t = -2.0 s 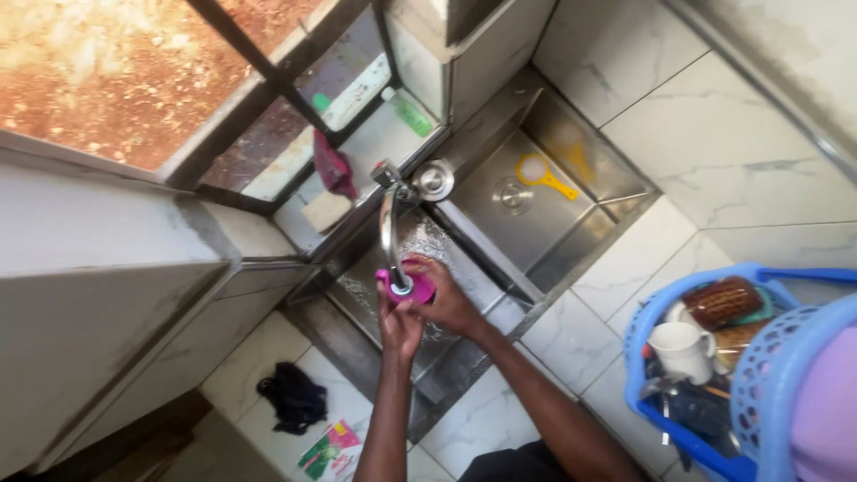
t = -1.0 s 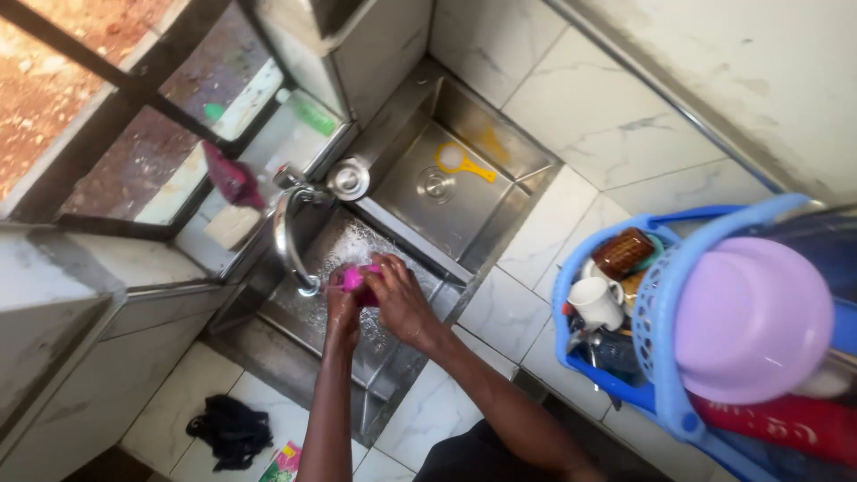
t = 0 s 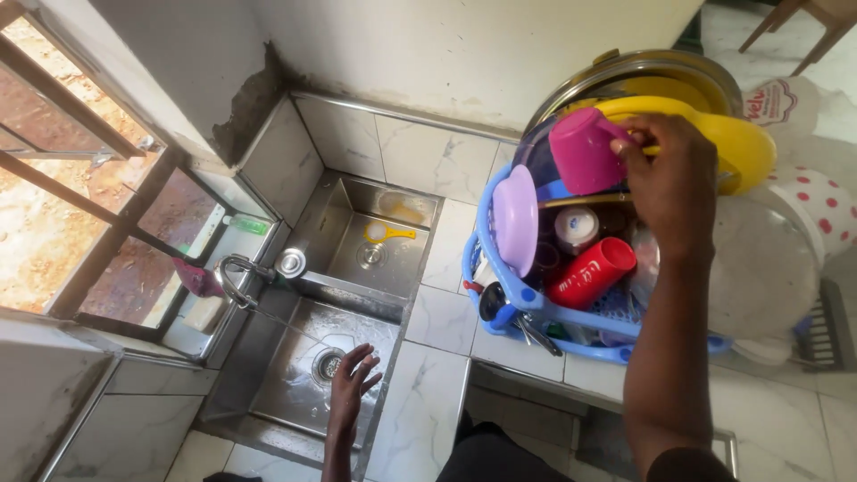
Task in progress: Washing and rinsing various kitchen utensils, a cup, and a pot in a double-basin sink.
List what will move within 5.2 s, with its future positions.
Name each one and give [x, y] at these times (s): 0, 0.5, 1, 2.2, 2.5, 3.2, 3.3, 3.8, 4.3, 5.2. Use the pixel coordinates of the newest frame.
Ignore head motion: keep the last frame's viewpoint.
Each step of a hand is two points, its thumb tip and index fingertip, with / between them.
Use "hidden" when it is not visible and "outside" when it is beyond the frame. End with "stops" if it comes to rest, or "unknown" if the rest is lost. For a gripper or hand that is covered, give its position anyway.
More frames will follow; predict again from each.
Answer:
pink plastic cup: [588, 151] [553, 164] stops
yellow tea strainer: [382, 233] [382, 233] [382, 233] [300, 337] [310, 353] [314, 327] [315, 324] [321, 323] [304, 326] [295, 337]
round steel sink stopper: [371, 254] [371, 254] [371, 254] [371, 254] [371, 254] [367, 256] [365, 255] [301, 237] stops
left hand: [369, 358]/[368, 345] [364, 369]/[366, 358] [338, 368]/[345, 363] [275, 328]/[281, 327] [291, 340]/[298, 340] [305, 318]/[307, 323] [302, 315]/[307, 320] [308, 317]/[313, 322] [291, 314]/[296, 318] [290, 332]/[300, 327]
right hand: [614, 144]/[628, 121] [569, 162]/[586, 142] [363, 275]/[367, 267] [311, 333]/[312, 341] [300, 341]/[299, 341] [364, 260]/[374, 251] [362, 255]/[372, 249] [301, 241]/[301, 230] [294, 301]/[293, 307] [291, 335]/[288, 331]

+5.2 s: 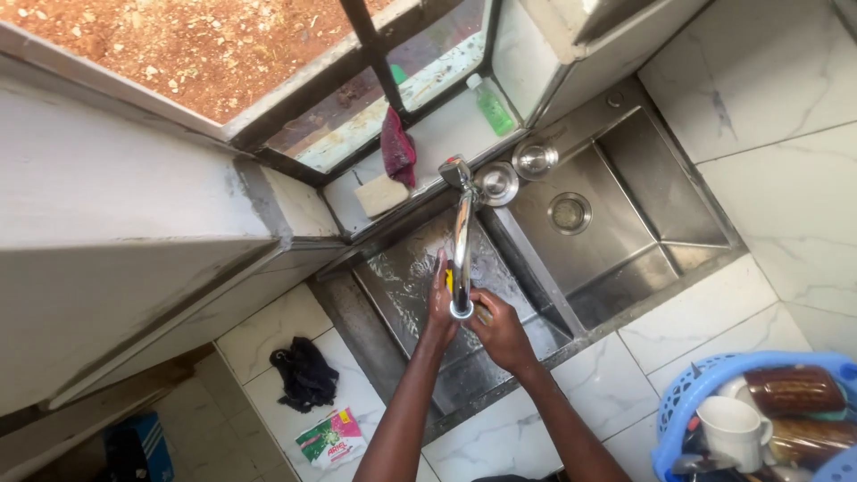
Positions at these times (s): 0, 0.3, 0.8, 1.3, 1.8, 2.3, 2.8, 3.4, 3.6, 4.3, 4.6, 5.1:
yellow tea strainer: [451, 284] [450, 277] [488, 281] [575, 325] [753, 417] [781, 451] stops
perforated steel drain basket: hidden hidden hidden [449, 289] [449, 289] [449, 289] [449, 289] [449, 289] [446, 292] [468, 349] [481, 361] [496, 365]
left hand: [447, 266]/[456, 255] [451, 298]/[463, 289] [459, 308]/[464, 302] [531, 341]/[528, 330] [757, 421]/[759, 405] [678, 360]/[685, 338] [426, 254]/[435, 249] [441, 369]/[447, 360] [422, 389]/[430, 377] [428, 396]/[428, 392] stops
right hand: [461, 312]/[458, 298] [449, 291]/[453, 277] [490, 305]/[497, 287] [574, 381]/[572, 363] [598, 417]/[579, 409] [564, 355]/[541, 353] [426, 247]/[415, 260] [442, 311]/[440, 295] [439, 312]/[440, 294] [477, 360]/[472, 358] [492, 373]/[486, 369] [500, 364]/[500, 365]

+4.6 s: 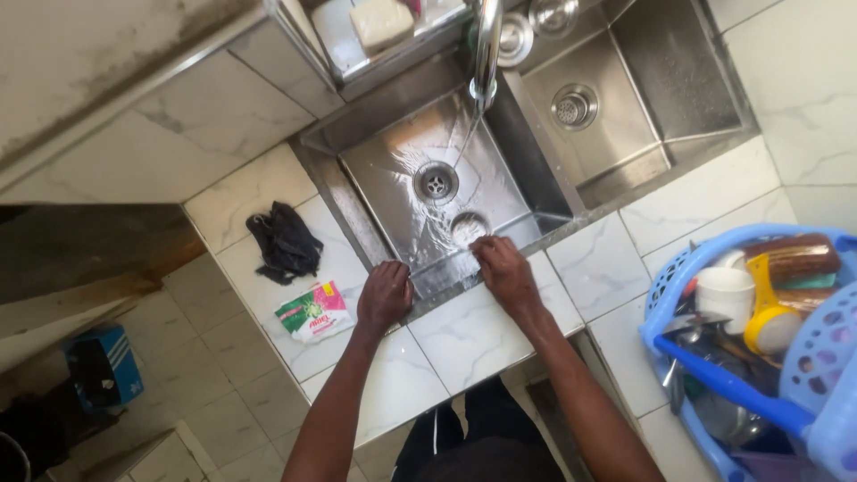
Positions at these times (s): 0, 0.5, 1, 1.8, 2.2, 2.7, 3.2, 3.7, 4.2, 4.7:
perforated steel drain basket: [469, 230] [486, 230] [520, 312] hidden hidden hidden [549, 372] [479, 238] [452, 146] [462, 152]
left hand: [407, 279]/[407, 276] [407, 276]/[406, 274] [397, 272]/[398, 274] [392, 282]/[400, 283] [387, 280]/[396, 279] [392, 283]/[402, 280] [400, 279]/[396, 279] [404, 280]/[401, 280] stops
right hand: [478, 251]/[472, 248] [487, 241]/[488, 241] [540, 327]/[542, 332] [512, 332]/[506, 329] [517, 323]/[513, 319] [536, 341]/[537, 342] [568, 385]/[557, 377] [503, 254]/[493, 251] [464, 146]/[455, 152] [474, 151]/[457, 153]

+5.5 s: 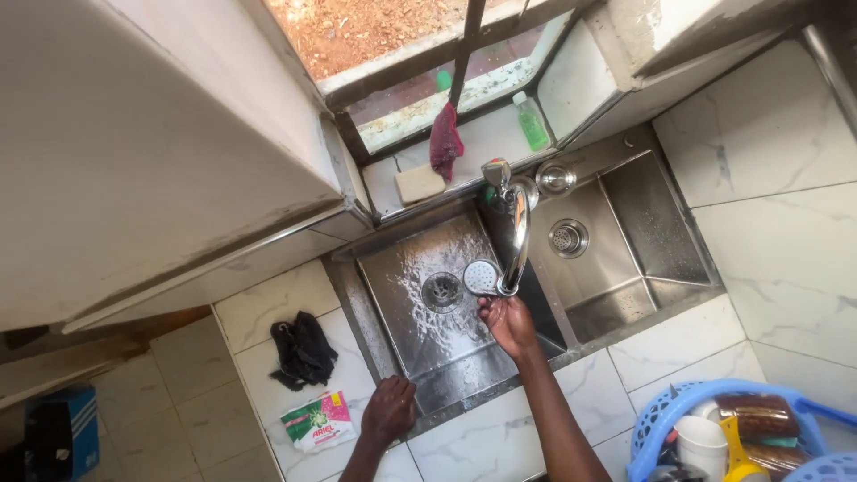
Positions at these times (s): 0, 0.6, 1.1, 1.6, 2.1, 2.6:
perforated steel drain basket: [482, 277] [454, 322] [462, 311] [440, 294] stops
left hand: [409, 400]/[414, 391] [439, 317]/[452, 322] [443, 313]/[441, 313] [434, 315]/[435, 313] [441, 304]/[443, 309] [470, 270]/[486, 272]
right hand: [492, 288]/[482, 283] [461, 329]/[459, 325] [468, 321]/[464, 320] [463, 277]/[456, 278] [456, 260]/[464, 275] [395, 309]/[394, 314]

